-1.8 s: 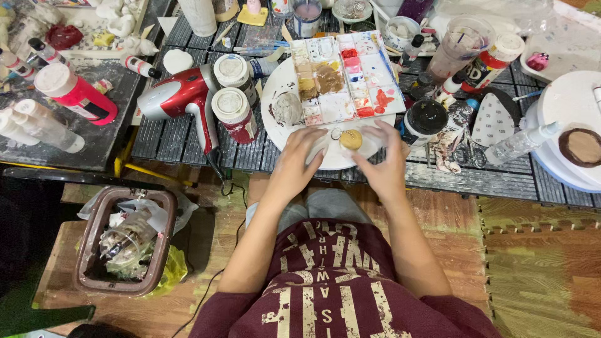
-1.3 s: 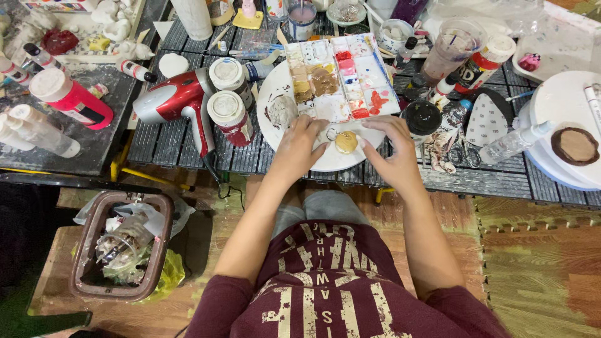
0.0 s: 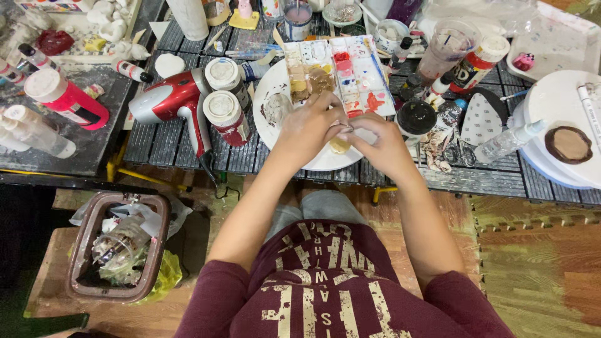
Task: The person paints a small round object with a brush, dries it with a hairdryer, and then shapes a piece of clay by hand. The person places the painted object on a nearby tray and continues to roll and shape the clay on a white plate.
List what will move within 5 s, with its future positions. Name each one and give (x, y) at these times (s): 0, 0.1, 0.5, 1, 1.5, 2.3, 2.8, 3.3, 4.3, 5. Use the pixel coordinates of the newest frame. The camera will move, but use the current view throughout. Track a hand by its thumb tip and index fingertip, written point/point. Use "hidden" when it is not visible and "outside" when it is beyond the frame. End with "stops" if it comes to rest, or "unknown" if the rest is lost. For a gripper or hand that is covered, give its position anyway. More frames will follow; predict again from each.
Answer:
round tan macaron keychain: (339, 144) (340, 144) (360, 105) (346, 111) (362, 98) (462, 117) (462, 110) (484, 125) (556, 147) (588, 45)
left hand: (341, 131)/(340, 123) (340, 133)/(340, 120) (288, 101)/(310, 83) (319, 72)/(354, 51) (334, 73)/(372, 46) (402, 105)/(443, 93) (412, 102)/(450, 88) (452, 121)/(467, 101) (533, 134)/(552, 147) (512, 131)/(524, 141)
right hand: (350, 138)/(351, 128) (348, 135)/(349, 129) (366, 86)/(361, 81) (353, 62)/(353, 54) (382, 57)/(380, 45) (498, 76)/(494, 75) (495, 79)/(494, 71) (519, 88)/(514, 84) (597, 128)/(595, 124) outside

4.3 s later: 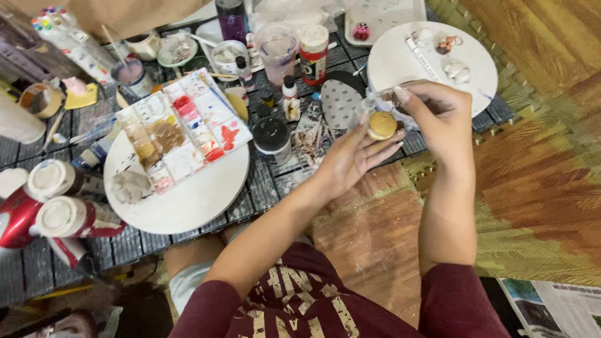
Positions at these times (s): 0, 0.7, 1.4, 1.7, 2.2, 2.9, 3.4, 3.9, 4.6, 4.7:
round tan macaron keychain: (381, 125) (388, 14) (383, 30) (382, 38) stops
paint-stained white palette: (183, 130) (183, 130) (183, 130) (183, 130) (183, 130) (179, 139) (190, 135) (172, 142) stops
gray clay lump: (131, 186) (131, 186) (131, 186) (131, 186) (131, 186) (134, 202) (138, 192) (122, 205) (186, 195) (169, 193)
round white turntable plate: (177, 169) (177, 169) (177, 169) (177, 169) (177, 169) (179, 178) (189, 169) (183, 170) stops
left hand: (362, 119)/(388, 119) (347, 121)/(365, 123) (312, 117)/(328, 112) (279, 132)/(291, 121) (146, 199)/(139, 185) (147, 208)/(97, 197) (148, 200)/(103, 186) (135, 207)/(83, 203) (199, 203)/(164, 182) (184, 202)/(147, 183)
right hand: (402, 96)/(400, 92) outside (391, 6)/(394, 0) outside (255, 160)/(248, 134) (206, 166)/(215, 122) (217, 146)/(224, 113) (231, 136)/(226, 113) (246, 117)/(246, 109) (249, 121)/(252, 111)

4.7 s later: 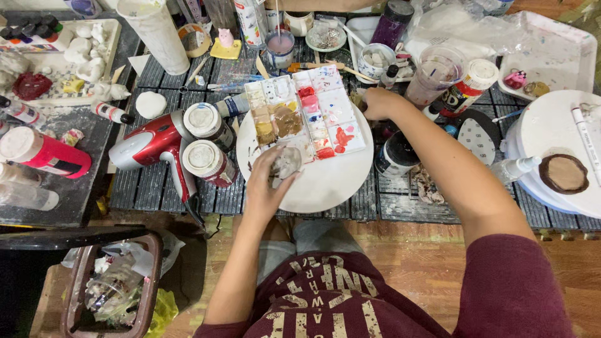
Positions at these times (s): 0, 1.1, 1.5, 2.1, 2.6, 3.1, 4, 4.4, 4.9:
gray clay lump: (286, 162) (290, 164) (300, 171) (328, 187) (330, 186) (328, 180) (299, 179) stops
thin blue paintbrush: hidden (369, 75) (345, 112) (368, 143) (368, 143) (368, 143) (343, 125) stops
left hand: (299, 176)/(281, 148) (299, 181)/(283, 152) (306, 189)/(290, 157) (334, 215)/(316, 170) (341, 202)/(321, 163) (324, 190)/(322, 170) (294, 179)/(297, 172) (294, 175)/(297, 169) (292, 173)/(295, 170)
right hand: (361, 119)/(366, 110) (377, 80)/(378, 74) (353, 115)/(349, 105) (327, 185)/(326, 171) (339, 180)/(322, 176) (342, 193)/(345, 164) (316, 161)/(336, 120) (352, 169)/(362, 131) (336, 159)/(354, 118)

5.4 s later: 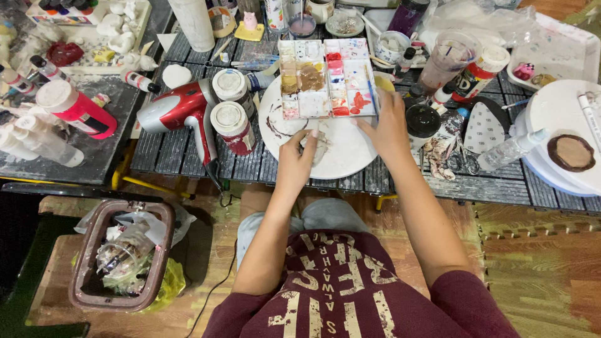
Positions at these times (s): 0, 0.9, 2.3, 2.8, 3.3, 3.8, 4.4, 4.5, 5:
paint-stained white palette: (328, 78) (318, 72) (351, 79) (350, 75) (358, 55) (348, 21) (344, 34) stops
gray clay lump: (316, 145) (345, 156) (317, 148) (315, 148) (312, 149) (309, 149) (307, 146) stops
thin blue paintbrush: (373, 91) (365, 93) (387, 106) (392, 95) (418, 61) (400, 22) (392, 27) (382, 42) (356, 46)
left hand: (316, 134)/(315, 134) (321, 147)/(338, 133) (302, 138)/(309, 130) (302, 137)/(308, 130) (299, 136)/(305, 129) (296, 137)/(303, 129) (293, 136)/(300, 127) stops
right hand: (354, 122)/(378, 87) (340, 158)/(351, 135) (366, 134)/(390, 108) (386, 111)/(393, 96) (411, 75)/(417, 62) (394, 33)/(401, 22) (388, 38)/(391, 23) (384, 43)/(385, 35) (364, 55)/(365, 54)

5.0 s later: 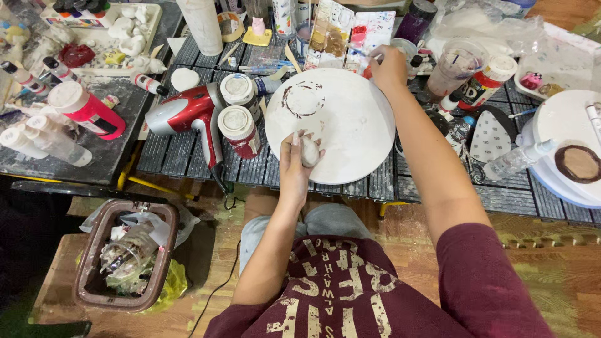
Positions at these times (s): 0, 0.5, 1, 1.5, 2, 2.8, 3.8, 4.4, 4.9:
gray clay lump: (309, 151) (309, 151) (318, 145) (356, 147) (366, 143) (354, 147) (357, 146) (351, 146) (351, 150)
thin blue paintbrush: (362, 52) (359, 54) (363, 60) (371, 72) stops
left hand: (295, 140)/(302, 132) (295, 139)/(304, 131) (299, 131)/(315, 121) (341, 129)/(336, 112) (358, 139)/(351, 120) (365, 156)/(349, 145) (371, 163)/(346, 144) (361, 164)/(330, 151) (358, 168)/(340, 153)
right hand: (370, 61)/(371, 59) (365, 61)/(365, 58) (352, 78)/(353, 57) (368, 129)/(356, 119) (381, 120)/(372, 121) (357, 141)/(345, 122) (363, 131)/(349, 139) (355, 135)/(347, 137) (347, 143)/(345, 146)

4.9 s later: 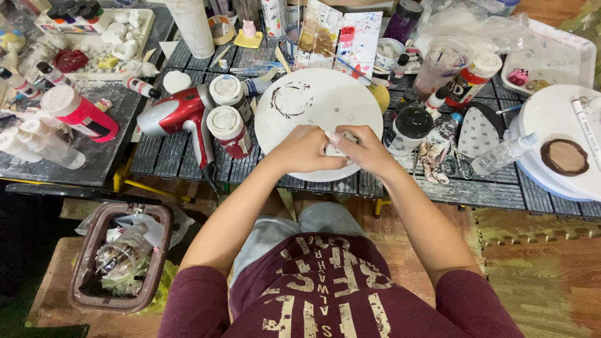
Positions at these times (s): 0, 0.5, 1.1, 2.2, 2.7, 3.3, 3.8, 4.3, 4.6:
gray clay lump: (337, 146) (343, 133) (336, 138) (319, 149) (289, 137) (289, 138) (314, 137) (340, 140) (329, 138)
gray clay piece: hidden hidden hidden (357, 128) (341, 91) (342, 92) (344, 93) (348, 93) (351, 93)
left hand: (343, 164)/(326, 150) (344, 152)/(319, 146) (337, 128)/(333, 144) (312, 124)/(328, 146) (295, 124)/(301, 115) (294, 127)/(298, 120) (309, 125)/(321, 125) (314, 125)/(320, 97) (317, 122)/(328, 111)
right hand: (332, 140)/(332, 143) (354, 115)/(344, 128) (349, 120)/(343, 121) (363, 105)/(349, 109) (330, 96)/(334, 80) (333, 103)/(330, 78) (347, 98)/(346, 66) (336, 121)/(332, 86) (329, 125)/(330, 84)

